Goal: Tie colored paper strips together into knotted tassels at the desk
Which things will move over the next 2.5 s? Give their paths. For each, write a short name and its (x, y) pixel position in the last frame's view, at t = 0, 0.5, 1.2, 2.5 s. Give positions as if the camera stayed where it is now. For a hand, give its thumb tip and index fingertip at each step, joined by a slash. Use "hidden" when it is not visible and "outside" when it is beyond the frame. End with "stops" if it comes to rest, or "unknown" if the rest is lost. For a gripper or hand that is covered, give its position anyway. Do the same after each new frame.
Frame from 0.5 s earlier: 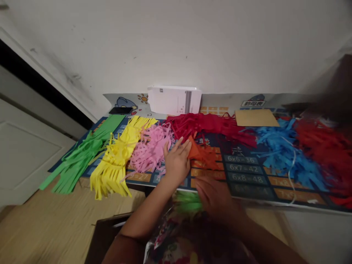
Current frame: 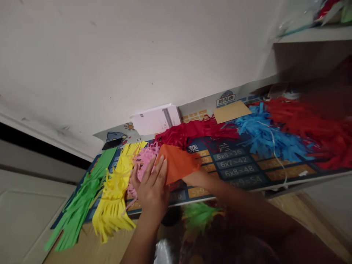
orange fringed paper strip: (176, 163) (220, 171) (213, 169) (214, 173)
left hand: (162, 177)/(169, 158) (208, 179)/(212, 173) (176, 173)/(179, 163) (207, 186)/(210, 180)

